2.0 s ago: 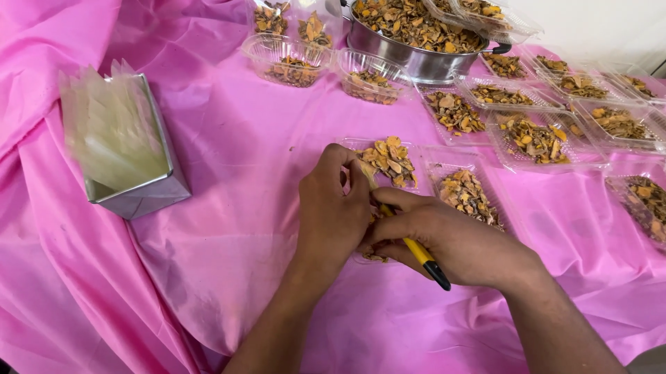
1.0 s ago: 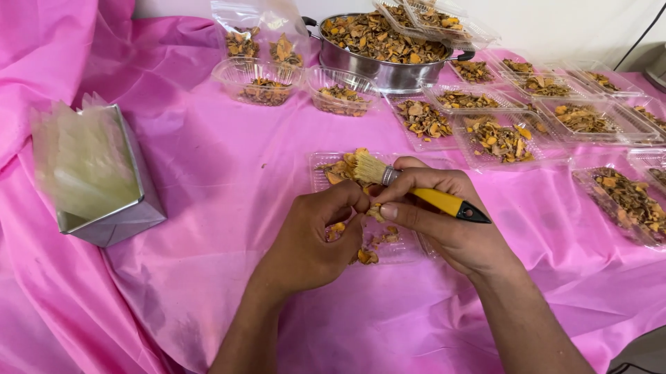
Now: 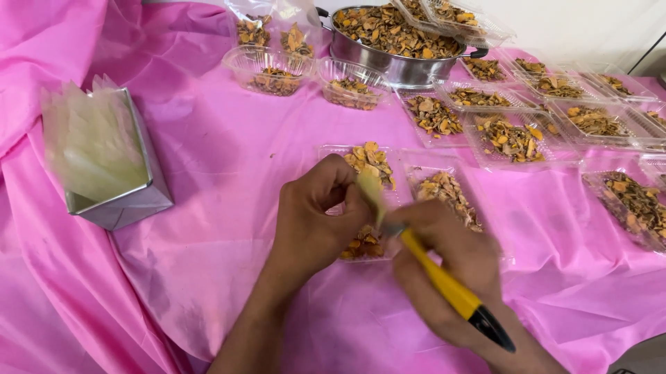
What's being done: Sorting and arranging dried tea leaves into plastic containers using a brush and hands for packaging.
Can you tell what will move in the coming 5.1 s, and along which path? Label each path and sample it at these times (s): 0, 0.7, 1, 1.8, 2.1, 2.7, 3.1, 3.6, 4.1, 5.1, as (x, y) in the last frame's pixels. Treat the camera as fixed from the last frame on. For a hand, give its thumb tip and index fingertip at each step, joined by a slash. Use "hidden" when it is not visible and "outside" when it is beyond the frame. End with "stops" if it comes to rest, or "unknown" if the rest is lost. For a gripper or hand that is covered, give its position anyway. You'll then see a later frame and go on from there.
yellow-handled brush with black tip: (425, 260) (438, 248) (421, 232) (479, 246) (479, 243) (420, 159) (421, 202) (404, 217) (427, 189) (459, 226)
small dried orange leaf piece: (372, 185) (361, 176) (380, 187) (371, 182) (366, 186) hidden hidden hidden hidden hidden
small dried orange leaf piece: hidden hidden hidden hidden hidden hidden hidden hidden (380, 187) (365, 176)
left hand: (354, 196)/(350, 206) (353, 189)/(343, 203) (369, 209)/(354, 223) (360, 195)/(348, 210) (353, 195)/(345, 205) (340, 193)/(347, 190) (324, 214)/(349, 181) (327, 205)/(343, 198) (367, 204)/(369, 213) (354, 197)/(339, 206)
right hand: (402, 248)/(389, 231) (418, 231)/(407, 211) (385, 218)/(384, 202) (447, 232)/(461, 202) (439, 231)/(443, 209) (386, 144)/(387, 151) (404, 215)/(369, 211) (372, 236)/(374, 237) (383, 197)/(387, 206) (442, 193)/(451, 183)

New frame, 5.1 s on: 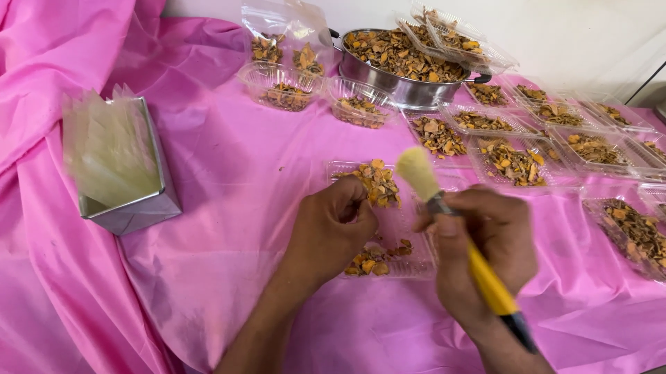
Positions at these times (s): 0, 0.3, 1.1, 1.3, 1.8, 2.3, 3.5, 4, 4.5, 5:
yellow-handled brush with black tip: (465, 247) (444, 253) (411, 218) (419, 216) (435, 218) (466, 257) (439, 178) (415, 256) (458, 231) (460, 250)
left hand: (361, 213)/(346, 222) (357, 206)/(334, 215) (358, 215)/(339, 224) (372, 204)/(357, 228) (382, 214)/(390, 232) (368, 219)/(372, 231) (292, 187)/(301, 177) (331, 205)/(347, 200) (367, 209)/(375, 221) (391, 235)/(388, 240)
right hand: (449, 214)/(458, 206) (426, 220)/(430, 213) (380, 218)/(368, 196) (380, 212)/(373, 197) (389, 209)/(388, 192) (410, 249)/(404, 228) (410, 173)/(404, 173) (380, 265)/(378, 268) (420, 227)/(421, 212) (411, 239)/(419, 230)

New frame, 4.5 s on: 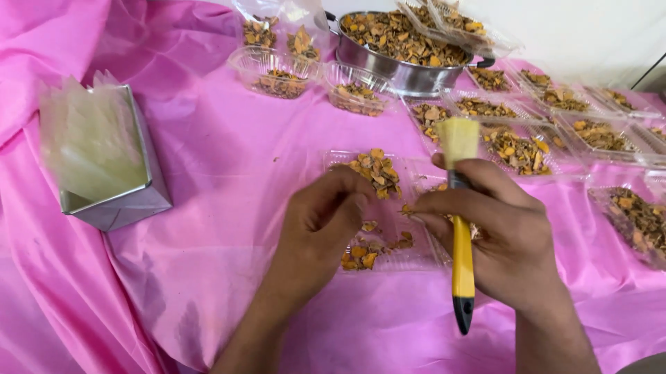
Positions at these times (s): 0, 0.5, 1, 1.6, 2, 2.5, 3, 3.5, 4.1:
yellow-handled brush with black tip: (461, 223) (463, 244) (478, 255) (481, 275) (472, 241) (468, 218) (524, 234) (491, 237) (453, 188)
small dried orange leaf piece: (407, 210) (402, 223) (385, 211) (375, 197) (369, 194) (385, 204) (383, 197) hidden hidden
left hand: (364, 201)/(372, 214) (389, 228)/(386, 234) (377, 228)/(358, 233) (373, 212)/(361, 225) (361, 212)/(348, 223) (376, 207)/(378, 212) (373, 208)/(367, 222) (361, 203)/(362, 211) (347, 209)/(355, 213)
right hand: (420, 219)/(421, 203) (411, 233)/(419, 223) (438, 233)/(424, 198) (433, 235)/(417, 227) (426, 202)/(409, 197) (401, 208)/(394, 200) (451, 194)/(465, 156) (422, 215)/(426, 207) (443, 176)/(402, 151)

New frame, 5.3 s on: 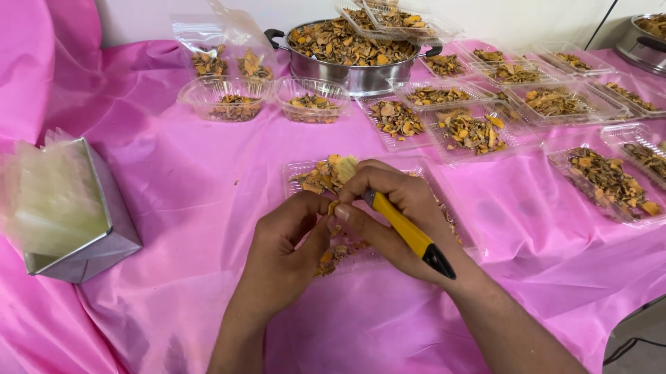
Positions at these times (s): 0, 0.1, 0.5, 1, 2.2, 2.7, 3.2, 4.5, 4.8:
yellow-handled brush with black tip: (394, 216) (393, 215) (387, 225) (378, 257) (393, 241) (424, 272) (429, 231) (357, 265) (389, 241)
small dried orange leaf piece: (333, 208) (333, 207) (325, 211) hidden (328, 233) (319, 210) (318, 212) hidden hidden
left hand: (335, 218)/(339, 222) (333, 219)/(342, 217) (318, 216)/(314, 230) (312, 214)/(316, 221) (325, 232)/(323, 245) (312, 224)/(306, 232) (314, 224)/(312, 230) (291, 227)/(299, 204) (281, 218)/(289, 217)
right hand: (338, 209)/(341, 210) (337, 209)/(341, 213) (349, 205)/(337, 176) (341, 239)/(331, 221) (334, 236)/(333, 232) (367, 252)/(377, 211) (360, 211)/(360, 207) (331, 262)/(326, 264) (333, 209)/(330, 214)

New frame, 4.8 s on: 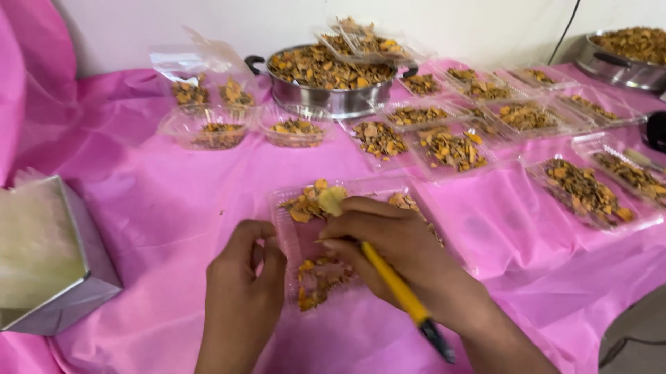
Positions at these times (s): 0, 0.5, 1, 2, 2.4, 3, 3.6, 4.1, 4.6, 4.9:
yellow-handled brush with black tip: (383, 270) (416, 242) (400, 276) (392, 270) (405, 254) (413, 251) (365, 211) (395, 257) stops
small dried orange leaf piece: (319, 241) (339, 212) (330, 224) (311, 250) (319, 244) (297, 224) (313, 206) hidden hidden hidden
small dried orange leaf piece: hidden hidden hidden hidden hidden hidden hidden hidden (321, 260) (319, 247)
left hand: (271, 249)/(279, 247) (337, 217)/(334, 240) (314, 230)/(311, 246) (312, 250)/(314, 270) (320, 254)/(317, 265) (294, 236)/(282, 254) (295, 237)/(299, 242) (287, 249)/(298, 252) (311, 261)/(321, 249) (320, 261)/(319, 267)
right hand: (325, 240)/(322, 246) (354, 224)/(352, 215) (335, 256)/(337, 237) (323, 251)/(319, 249) (322, 240)/(323, 237) (357, 229)/(359, 211) (318, 205)/(324, 219) (358, 266)/(349, 267) (326, 268)/(324, 259) (325, 254)/(329, 243)

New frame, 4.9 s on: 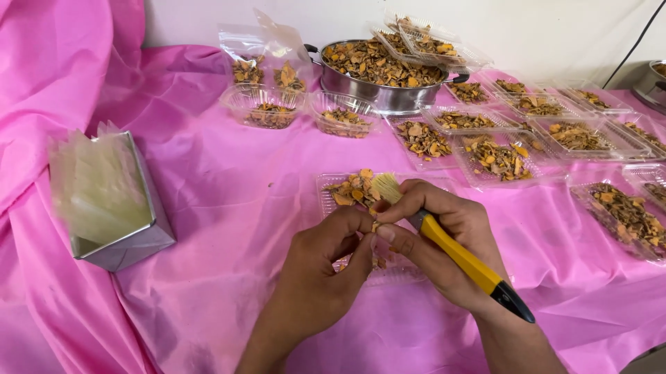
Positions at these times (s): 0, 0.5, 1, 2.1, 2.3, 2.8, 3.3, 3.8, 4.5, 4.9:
yellow-handled brush with black tip: (448, 245) (463, 275) (422, 292) (448, 246) (443, 251) (451, 241) (464, 256) (423, 204) (412, 239) (408, 263)
small dried orange leaf piece: (376, 226) (359, 217) hidden (383, 224) (380, 231) (362, 218) (359, 214) hidden hidden hidden
left hand: (375, 240)/(375, 245) (357, 231)/(358, 234) (350, 229)/(347, 237) (367, 235)/(373, 229) (379, 241)/(385, 241) (355, 229)/(354, 239) (356, 226)/(350, 240) (352, 223)/(363, 227) (328, 230)/(344, 221) (325, 235)/(345, 228)
right hand: (380, 234)/(387, 224) (418, 246)/(453, 191) (380, 268)/(375, 256) (398, 218)/(396, 217) (391, 227)/(390, 223) (405, 213)/(395, 183) (413, 232)/(408, 219) (388, 185)/(392, 198) (391, 238)/(374, 243) (371, 257)/(365, 264)

